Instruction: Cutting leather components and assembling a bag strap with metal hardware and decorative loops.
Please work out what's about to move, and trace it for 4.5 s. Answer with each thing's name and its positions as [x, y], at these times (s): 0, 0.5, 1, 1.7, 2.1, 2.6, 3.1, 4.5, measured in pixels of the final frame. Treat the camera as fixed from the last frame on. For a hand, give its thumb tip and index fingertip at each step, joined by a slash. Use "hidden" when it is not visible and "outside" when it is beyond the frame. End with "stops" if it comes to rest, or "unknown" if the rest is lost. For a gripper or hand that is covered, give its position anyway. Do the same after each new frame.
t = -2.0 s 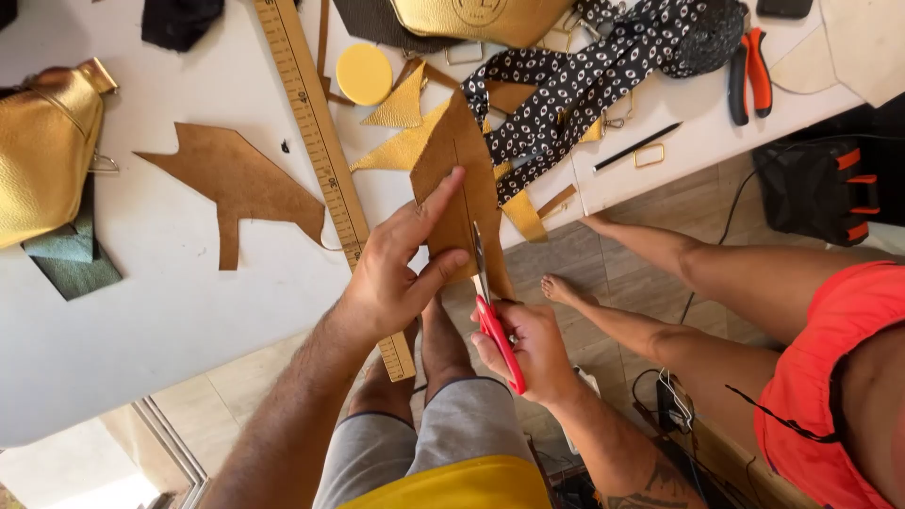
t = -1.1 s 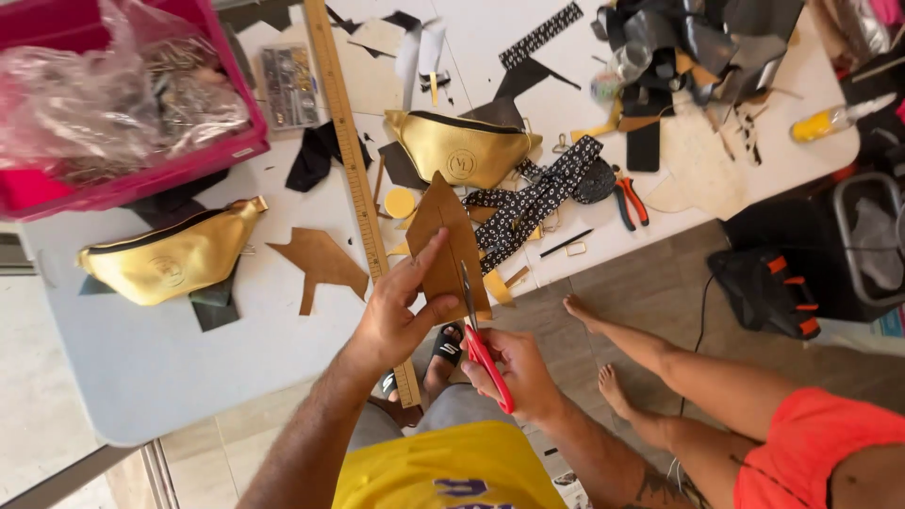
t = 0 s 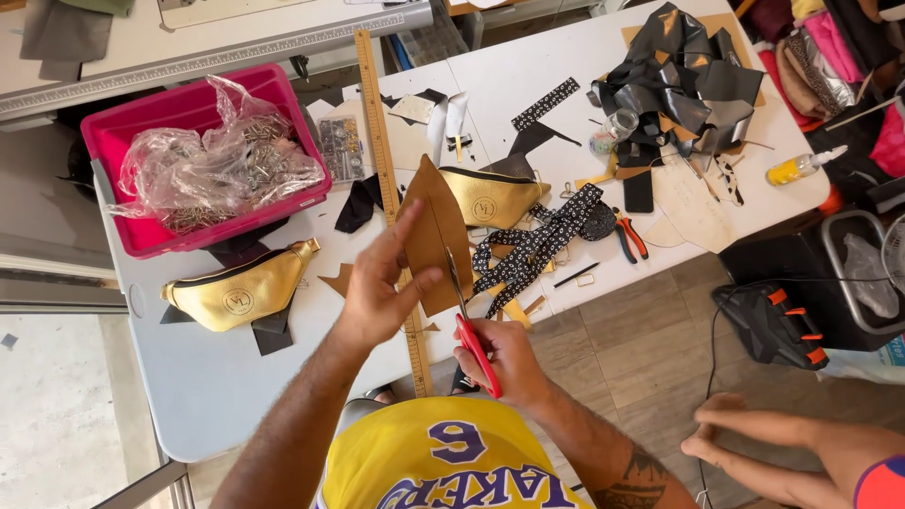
red-handled scissors: [465, 321] [474, 324] [474, 331] [475, 336] [473, 336] [474, 335] [478, 332] [482, 331]
gold leather piece with brown backing: [433, 236] [444, 251] [443, 259] [445, 272] [443, 271] [445, 273] [449, 284] [458, 294]
left hand: [433, 272]/[412, 201] [443, 282]/[422, 216] [442, 290]/[421, 225] [446, 302]/[425, 238] [442, 301]/[421, 239] [444, 304]/[422, 242] [448, 293]/[425, 235] [459, 303]/[442, 245]

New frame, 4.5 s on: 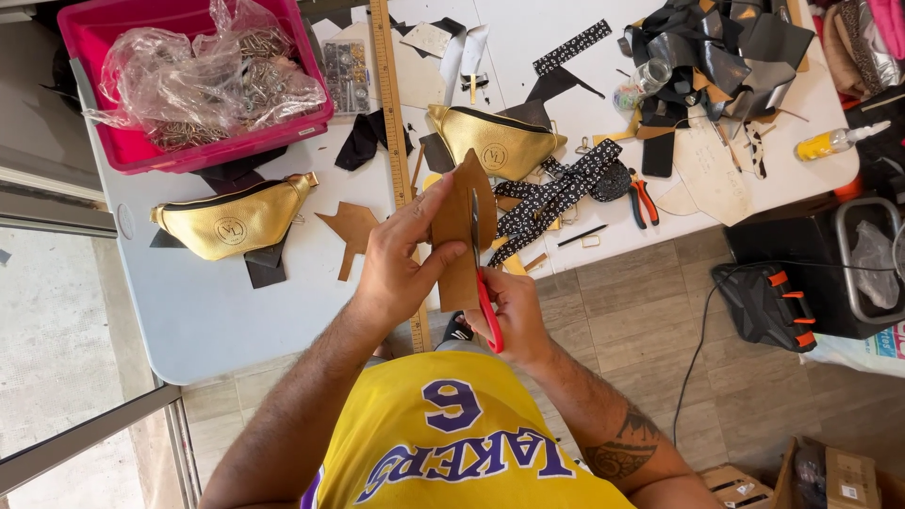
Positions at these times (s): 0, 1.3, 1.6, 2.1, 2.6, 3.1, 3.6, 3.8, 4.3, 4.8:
red-handled scissors: [481, 277] [488, 260] [489, 254] [493, 249] [493, 247] [484, 276] [474, 286] stops
gold leather piece with brown backing: [460, 233] [464, 243] [465, 241] [468, 243] [466, 245] [442, 236] [451, 256] [452, 256] [454, 259] [451, 264]
left hand: [460, 244]/[447, 177] [472, 251]/[464, 180] [474, 250]/[465, 179] [479, 250]/[473, 181] [458, 221]/[463, 210] [440, 227]/[443, 228] [438, 244]/[447, 251] [436, 243]/[445, 249] [439, 248]/[447, 252] [436, 253]/[445, 259]
right hand: [460, 308]/[458, 294] [454, 287]/[462, 278] [457, 284]/[467, 277] [466, 269]/[468, 270] [472, 275]/[476, 279] [478, 313]/[479, 302] [477, 319]/[474, 300] [475, 321]/[473, 298] [475, 315]/[472, 298] [476, 317]/[475, 308]

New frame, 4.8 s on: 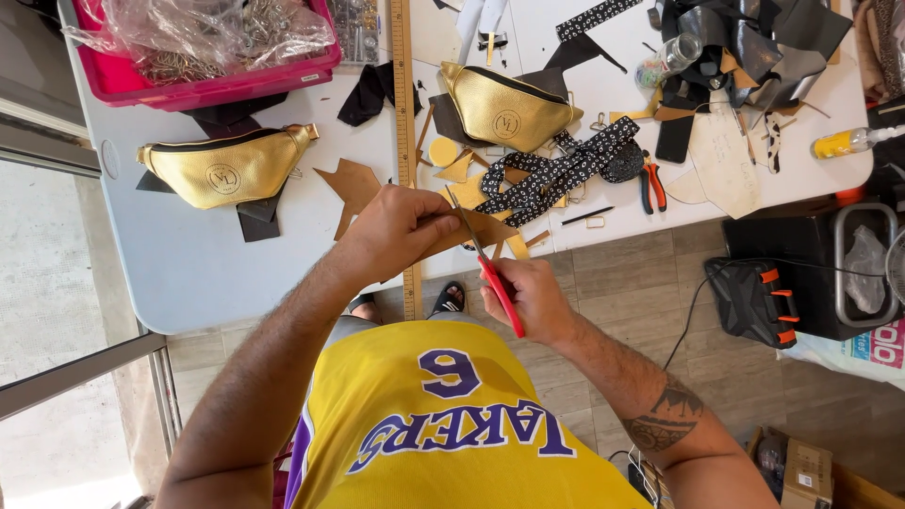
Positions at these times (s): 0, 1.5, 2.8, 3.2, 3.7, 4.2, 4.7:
red-handled scissors: [484, 259] [469, 206] [694, 192] [692, 184] [705, 175] stops
gold leather piece with brown backing: [460, 230] [449, 193] [359, 342] [376, 344] [529, 305] [588, 264] [666, 254]
left hand: [446, 217]/[454, 225] [443, 173]/[452, 184] [364, 342]/[356, 337] [378, 350]/[367, 334] [529, 305]/[527, 298] [586, 277]/[588, 265] [520, 190]/[509, 169]
right hand: [479, 287]/[479, 279] [455, 230]/[457, 217] [687, 210]/[692, 207] [684, 196]/[689, 195] [539, 292]/[528, 289] [578, 276]/[585, 267] [655, 265]/[652, 252]

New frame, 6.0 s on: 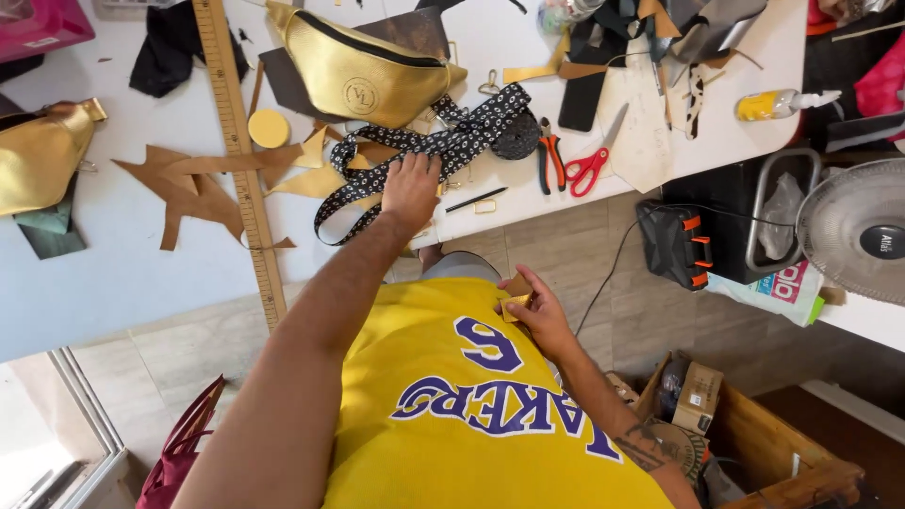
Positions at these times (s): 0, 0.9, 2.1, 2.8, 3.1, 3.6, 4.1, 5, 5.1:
gold leather piece with brown backing: [516, 293] [444, 188] [487, 188] [433, 239] [405, 246] [421, 206] [422, 224] [410, 248] [411, 247]
black and white patterned strap: [424, 148] [411, 163] [381, 177] [345, 238] [349, 236] [370, 202] [379, 192] [370, 194] [369, 195]
left hand: [434, 202]/[437, 158] [382, 212]/[382, 209] [443, 195]/[439, 140] [255, 256]/[248, 247] [339, 280]/[330, 216] [350, 230]/[359, 218] [369, 224]/[371, 211] [373, 225]/[374, 211] [375, 229]/[376, 215]
right hand: [508, 308]/[521, 265] [452, 202]/[444, 189] [470, 214]/[468, 195] [434, 263]/[420, 257] [398, 275]/[390, 259] [413, 196]/[410, 209] [430, 190]/[422, 230] [426, 244]/[393, 240] [421, 242]/[403, 243]

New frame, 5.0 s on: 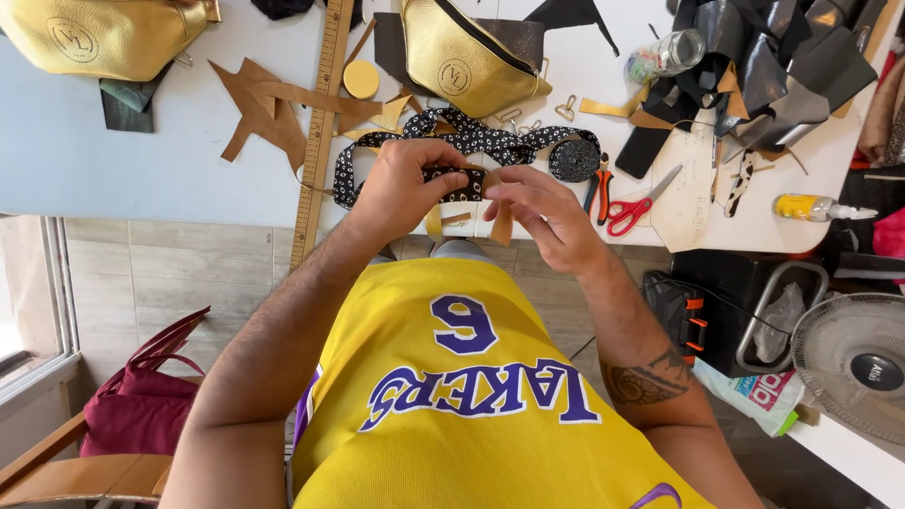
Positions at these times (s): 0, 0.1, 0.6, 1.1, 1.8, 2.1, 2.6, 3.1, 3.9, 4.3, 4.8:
black and white patterned strap: [455, 156] [454, 156] [448, 153] [442, 155] [442, 149] [443, 143] [445, 136] [451, 144] [457, 141] [456, 140] [448, 142]
left hand: [463, 177]/[468, 164] [464, 181]/[469, 168] [465, 191]/[471, 181] [471, 188]/[474, 178] [474, 182]/[476, 171] [478, 183]/[481, 175] [474, 182]/[474, 177] [488, 192]/[491, 191] [479, 187]/[484, 185] [476, 185]/[483, 184] [473, 191]/[479, 193]
right hand: [511, 205]/[484, 191] [507, 202]/[489, 198] [506, 198]/[504, 211] [504, 197]/[505, 211] [510, 185]/[510, 188] [503, 190]/[512, 183] [513, 220]/[514, 191] [499, 223]/[523, 207] [512, 202]/[528, 176] [513, 197]/[518, 177] [504, 202]/[508, 184]

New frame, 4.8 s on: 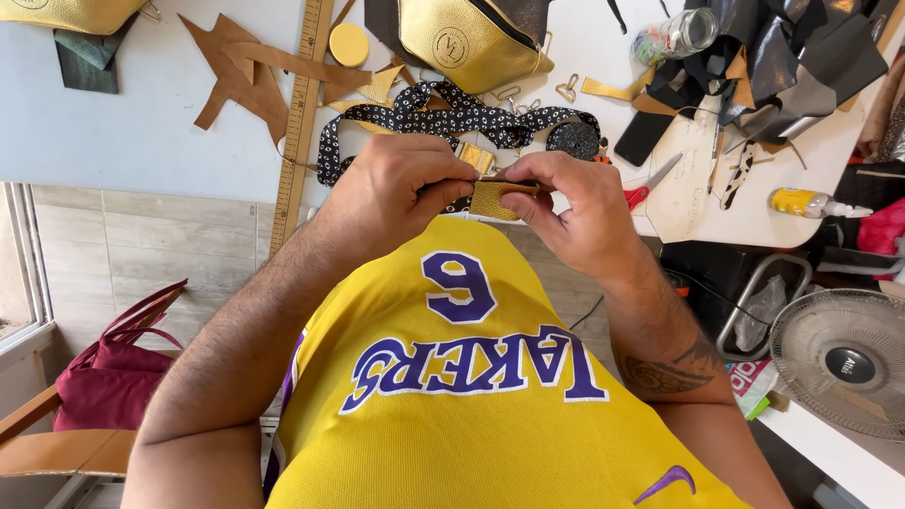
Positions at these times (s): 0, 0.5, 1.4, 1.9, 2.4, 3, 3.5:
gold leather piece with brown backing: [495, 199] [490, 202] [463, 111] [457, 112] [446, 79] [462, 50] [360, 51]
black and white patterned strap: [445, 120] [444, 122] [434, 138] [436, 138] [453, 129] [454, 123] [457, 118]
left hand: [472, 176]/[478, 179] [470, 180]/[472, 184] [448, 99]/[443, 84] [445, 125]/[439, 106] [442, 103]/[431, 96] [456, 76]/[451, 78] [360, 66]/[352, 89]
right hand: [504, 190]/[510, 170] [499, 193]/[502, 175] [502, 123]/[479, 100] [458, 101]/[461, 90] [465, 101]/[463, 95] [477, 76]/[476, 71] [608, 108]/[611, 100]

